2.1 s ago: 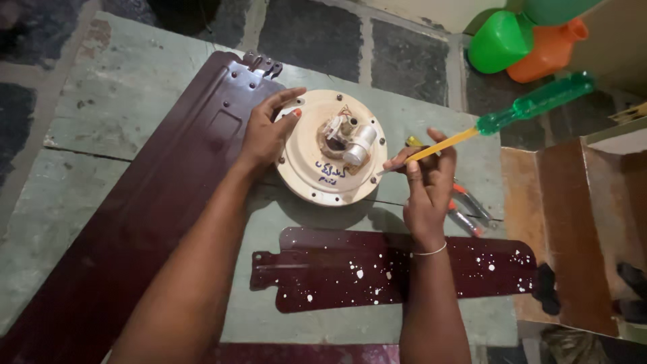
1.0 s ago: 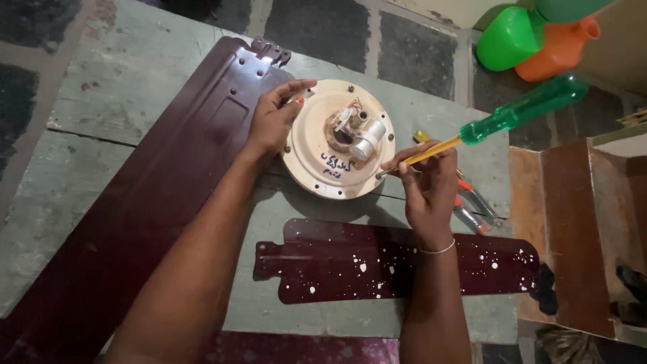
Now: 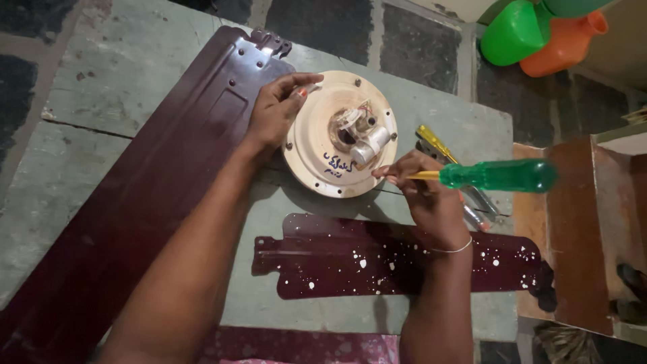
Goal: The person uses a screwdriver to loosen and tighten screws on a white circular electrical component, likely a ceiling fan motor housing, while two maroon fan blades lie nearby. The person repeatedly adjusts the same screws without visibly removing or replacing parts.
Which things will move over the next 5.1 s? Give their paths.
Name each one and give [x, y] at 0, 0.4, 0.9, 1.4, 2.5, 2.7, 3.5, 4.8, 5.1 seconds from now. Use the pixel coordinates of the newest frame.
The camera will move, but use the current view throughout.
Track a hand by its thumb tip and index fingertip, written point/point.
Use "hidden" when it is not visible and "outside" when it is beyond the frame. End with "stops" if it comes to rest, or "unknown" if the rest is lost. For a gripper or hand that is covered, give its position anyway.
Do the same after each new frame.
green-handled screwdriver: [455, 176] [481, 174] [537, 151] [543, 134] [510, 158] [507, 158] [510, 151] [497, 151] [490, 159]
right hand: [391, 180]/[398, 182] [399, 166]/[418, 165] [606, 119]/[562, 114] [607, 117]/[552, 135] [539, 119]/[520, 133] [532, 119]/[517, 142] [542, 108]/[530, 130] [502, 113]/[507, 129] [550, 170]/[518, 138]

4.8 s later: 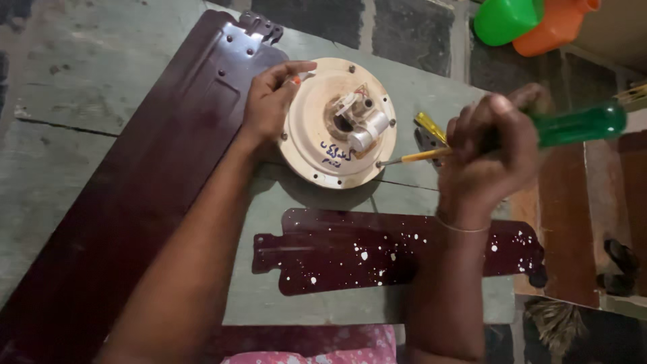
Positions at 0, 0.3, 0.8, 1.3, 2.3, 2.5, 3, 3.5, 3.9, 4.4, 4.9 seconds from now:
green-handled screwdriver: [500, 142] [494, 150] [481, 137] [484, 138] [493, 125] [509, 132] [488, 139] [509, 122] [508, 141] [507, 146] [525, 143]
left hand: [299, 80]/[314, 70] [298, 81]/[312, 70] [299, 83]/[312, 72] [299, 81]/[315, 75] [297, 81]/[306, 62] [298, 84]/[306, 64] [301, 78]/[311, 61] stops
right hand: [507, 102]/[511, 119] [557, 161]/[523, 128] [529, 141]/[496, 114] [535, 141]/[495, 119] [540, 131]/[480, 130] [533, 142]/[470, 143] [501, 154]/[455, 156] [528, 132]/[467, 147] [558, 136]/[510, 110] [611, 124]/[546, 138] outside/[573, 140]

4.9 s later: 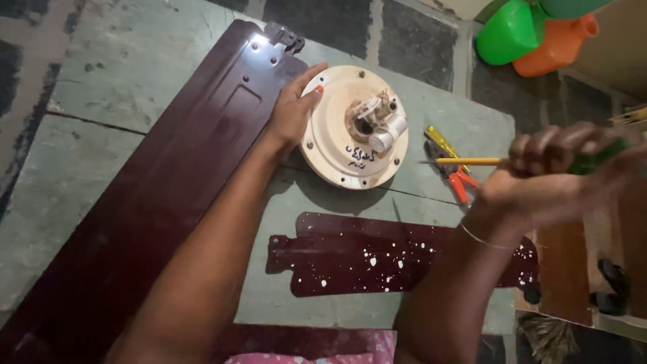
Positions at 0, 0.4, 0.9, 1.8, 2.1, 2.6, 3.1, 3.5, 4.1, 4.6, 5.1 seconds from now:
green-handled screwdriver: [536, 160] [530, 163] [526, 160] [525, 160] [524, 160] [526, 160] [527, 161] [524, 160] [520, 151] [492, 146] [510, 139]
right hand: outside/[580, 160] [641, 166]/[564, 162] [635, 157]/[567, 154] [636, 155]/[569, 156] [636, 153]/[570, 150] [643, 158]/[572, 153] [644, 160]/[577, 156] [643, 157]/[577, 154] [634, 160]/[550, 149] [523, 117]/[510, 144] [580, 127]/[533, 137]

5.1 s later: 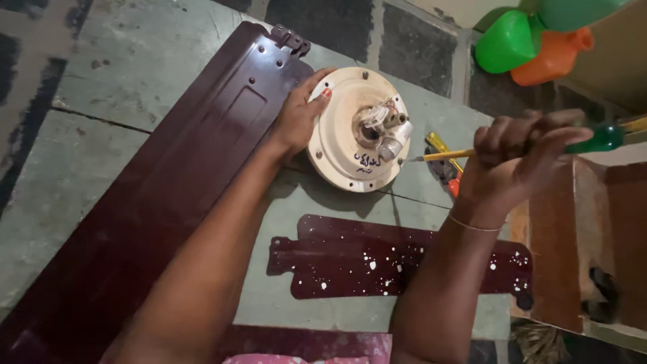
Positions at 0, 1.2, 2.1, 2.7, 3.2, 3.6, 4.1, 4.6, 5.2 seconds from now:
green-handled screwdriver: [514, 149] [528, 165] [528, 167] [526, 168] [521, 163] [522, 163] [526, 169] [530, 170] [532, 171]
left hand: [328, 94]/[336, 73] [328, 94]/[339, 76] [315, 94]/[328, 77] [323, 96]/[330, 74] [362, 141]/[365, 100] [360, 152]/[359, 107] [357, 144]/[351, 100] [359, 144]/[361, 104] [359, 142]/[362, 102]
right hand: [583, 140]/[535, 147] [596, 145]/[541, 149] [586, 149]/[563, 108] [582, 149]/[541, 129] [571, 141]/[516, 159] [567, 142]/[520, 160] [576, 152]/[530, 162] [589, 152]/[536, 166] [584, 155]/[533, 166]

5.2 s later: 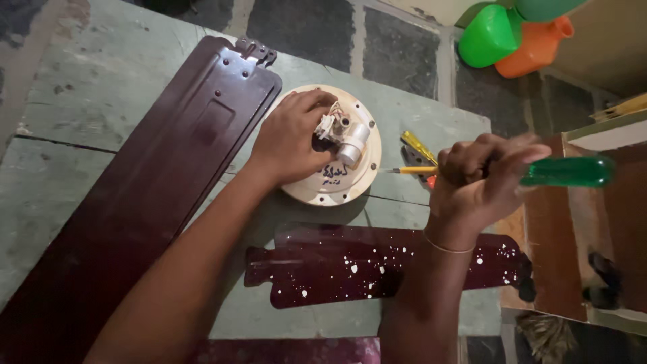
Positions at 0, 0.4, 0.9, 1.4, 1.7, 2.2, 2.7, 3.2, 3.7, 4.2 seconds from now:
green-handled screwdriver: [497, 171] [490, 167] [488, 165] [479, 152] [475, 156] [465, 167] [466, 160] [469, 150] [488, 168] [491, 178]
left hand: [332, 152]/[331, 112] [332, 152]/[332, 113] [331, 151]/[334, 115] [342, 154]/[341, 110] [340, 154]/[342, 110] [331, 150]/[343, 111] [327, 153]/[347, 120] [330, 152]/[346, 119] [332, 154]/[344, 120] [330, 149]/[339, 117]
right hand: [543, 153]/[499, 166] [539, 145]/[494, 160] [534, 144]/[492, 158] [511, 121]/[479, 134] [508, 129]/[471, 160] [468, 156]/[451, 174] [455, 161]/[455, 175] [468, 141]/[450, 168] [523, 143]/[481, 162] [539, 163]/[493, 168]

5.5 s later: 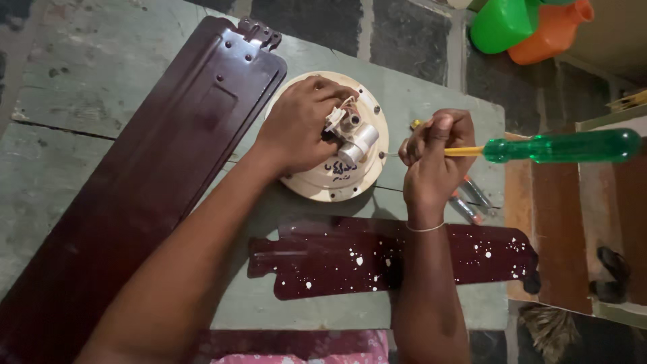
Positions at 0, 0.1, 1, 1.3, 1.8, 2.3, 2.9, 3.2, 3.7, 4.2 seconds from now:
green-handled screwdriver: [501, 151] [497, 148] [492, 141] [500, 171] [497, 166] [478, 171] [475, 161] [507, 159] [504, 168] [503, 166]
right hand: [448, 113]/[433, 126] [443, 113]/[428, 126] [428, 116]/[447, 106] [485, 174]/[511, 131] [539, 187]/[533, 139] [483, 143]/[472, 160] [481, 162]/[464, 175] [561, 146]/[513, 160] [555, 154]/[501, 172] [544, 148]/[501, 163]

